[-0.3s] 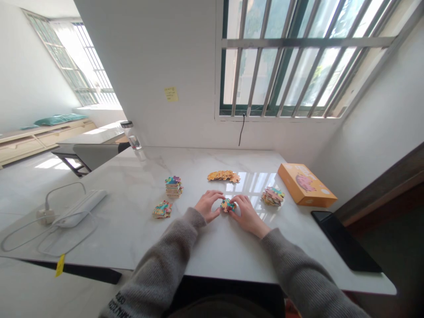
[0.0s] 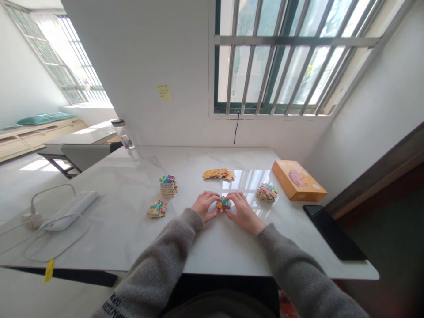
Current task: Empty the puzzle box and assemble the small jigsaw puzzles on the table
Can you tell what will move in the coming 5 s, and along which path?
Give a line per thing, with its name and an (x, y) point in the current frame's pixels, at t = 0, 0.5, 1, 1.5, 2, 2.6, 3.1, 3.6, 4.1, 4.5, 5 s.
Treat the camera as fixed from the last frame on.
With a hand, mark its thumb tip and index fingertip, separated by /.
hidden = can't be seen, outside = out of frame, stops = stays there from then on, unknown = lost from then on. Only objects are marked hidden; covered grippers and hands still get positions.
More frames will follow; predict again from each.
teal, red and yellow puzzle piece: (223, 203) (221, 198) (224, 202) (224, 208) (220, 200) (165, 175) (166, 177) stops
left hand: (215, 210)/(222, 201) (219, 209)/(220, 201) (221, 209)/(223, 204) (219, 213)/(226, 206) (213, 208)/(219, 201) (165, 183)/(168, 176) (162, 183)/(165, 177) (168, 181)/(171, 176) (217, 206)/(221, 198) (219, 209)/(220, 202) (223, 212)/(228, 207)
right hand: (228, 209)/(224, 202) (227, 203)/(226, 190) (230, 201)/(228, 188) (229, 201)/(227, 187) (234, 197)/(234, 183) (234, 200)/(233, 185) (233, 201)/(231, 186) (230, 206)/(225, 199) (228, 207)/(227, 195) (227, 206)/(228, 189) (231, 200)/(232, 184)

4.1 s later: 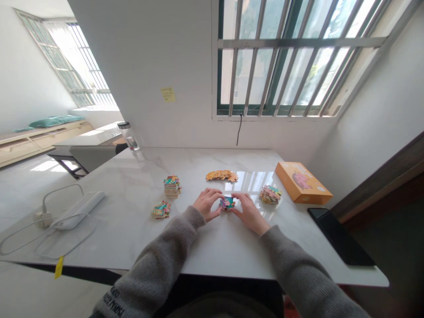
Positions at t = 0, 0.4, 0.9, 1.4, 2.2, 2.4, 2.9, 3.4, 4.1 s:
magenta and teal puzzle piece: (227, 202) (225, 203) (229, 207) (228, 210) (228, 209) (228, 210) (206, 193) (169, 179) (170, 179)
left hand: (220, 208)/(224, 200) (222, 210)/(223, 204) (226, 214)/(231, 209) (223, 208)/(227, 206) (224, 216)/(230, 209) (222, 216)/(231, 211) (199, 200)/(204, 193) (165, 183)/(168, 177) (167, 185)/(171, 178)
right hand: (231, 208)/(230, 197) (230, 208)/(231, 190) (234, 201)/(235, 185) (230, 206)/(231, 189) (233, 205)/(231, 188) (232, 207)/(230, 188) (236, 202)/(236, 186) (234, 204)/(233, 188) (234, 205)/(231, 191)

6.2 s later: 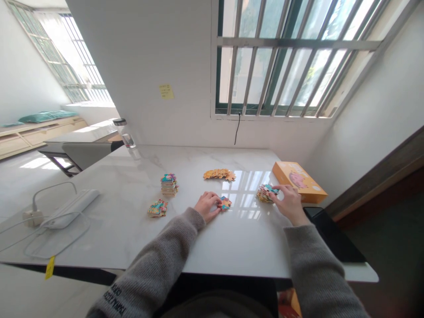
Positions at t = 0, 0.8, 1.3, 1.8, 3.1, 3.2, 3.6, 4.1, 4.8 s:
orange and teal puzzle piece: (225, 202) (228, 204) (270, 188) (270, 189) (268, 189) hidden hidden hidden hidden
light blue puzzle piece: hidden hidden (224, 203) (224, 203) (232, 198) (244, 190) (267, 187) (267, 188) hidden
blue puzzle piece: hidden hidden hidden hidden (223, 206) (223, 206) (223, 206) (225, 205) (267, 186)
right hand: (271, 192)/(273, 189) (233, 209)/(230, 199) (268, 189)/(271, 185) (271, 191)/(273, 190) (238, 203)/(236, 197) (248, 197)/(248, 191) (270, 190)/(272, 188) (237, 208)/(233, 200) (270, 190)/(273, 187)

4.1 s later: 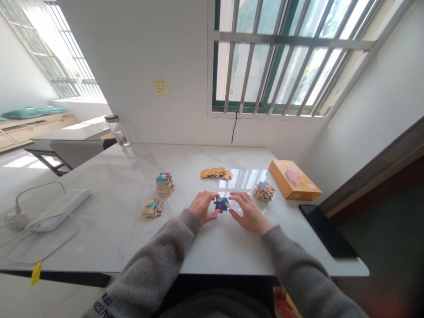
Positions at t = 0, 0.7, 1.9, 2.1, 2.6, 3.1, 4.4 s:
blue puzzle piece: (221, 204) (263, 184) (263, 186) hidden hidden hidden hidden
navy blue puzzle piece: hidden (223, 203) (224, 201) (243, 186) (265, 185) (264, 186) hidden
blue and orange striped puzzle piece: hidden hidden hidden (223, 205) (223, 205) (226, 207) (263, 186)
left hand: (215, 209)/(219, 197) (218, 215)/(223, 204) (221, 209)/(224, 197) (218, 210)/(224, 199) (217, 208)/(220, 203) (221, 212)/(218, 209) (218, 208)/(222, 202)
right hand: (234, 207)/(230, 199) (267, 188)/(270, 186) (232, 207)/(229, 200) (247, 194)/(247, 189) (266, 189)/(268, 187) (237, 209)/(232, 201) (268, 189)/(268, 187)

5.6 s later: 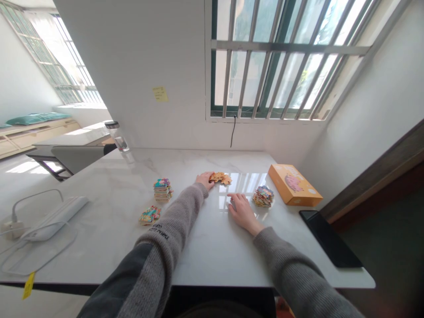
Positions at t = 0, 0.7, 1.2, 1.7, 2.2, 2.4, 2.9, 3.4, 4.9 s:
bunch of orange-backed puzzle pieces: (216, 178) (213, 192) (215, 200) (211, 198) (204, 198) (202, 196) (202, 196) (201, 195) (211, 208)
orange-backed puzzle piece: hidden hidden hidden hidden (216, 203) (215, 204) (213, 209) (210, 214) hidden
left hand: (213, 183)/(214, 173) (211, 197)/(215, 188) (213, 207)/(220, 198) (209, 207)/(211, 192) (206, 201)/(206, 192) (203, 200)/(201, 190) (203, 200)/(202, 190) (202, 199)/(199, 189) (215, 216)/(216, 198)
right hand: (231, 204)/(227, 197) (229, 204)/(226, 194) (223, 204)/(220, 195) (220, 201)/(217, 199) (217, 201)/(214, 196) (213, 209)/(212, 202) (215, 211)/(215, 205) (213, 214)/(217, 210) (219, 203)/(218, 203)

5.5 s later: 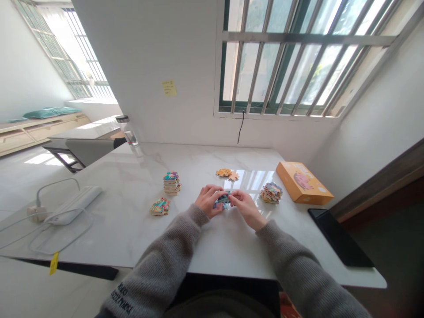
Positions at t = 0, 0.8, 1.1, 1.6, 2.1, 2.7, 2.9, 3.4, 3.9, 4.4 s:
teal and blue patterned puzzle piece: (224, 198) (224, 196) (201, 205) (158, 203) stops
left hand: (221, 204)/(227, 194) (216, 203)/(221, 197) (192, 213)/(198, 210) (148, 211)/(150, 209) (154, 212)/(157, 209) (217, 208)/(221, 201) (215, 209)/(218, 201) (216, 211)/(221, 209) (222, 209)/(221, 193) (217, 207)/(220, 196)
right hand: (228, 195)/(229, 198) (230, 194)/(228, 194) (234, 194)/(231, 191) (230, 198)/(228, 194) (229, 202)/(225, 201) (224, 207)/(224, 200) (223, 208)/(223, 200) (225, 202)/(223, 193) (226, 197)/(230, 197) (223, 200)/(226, 202)

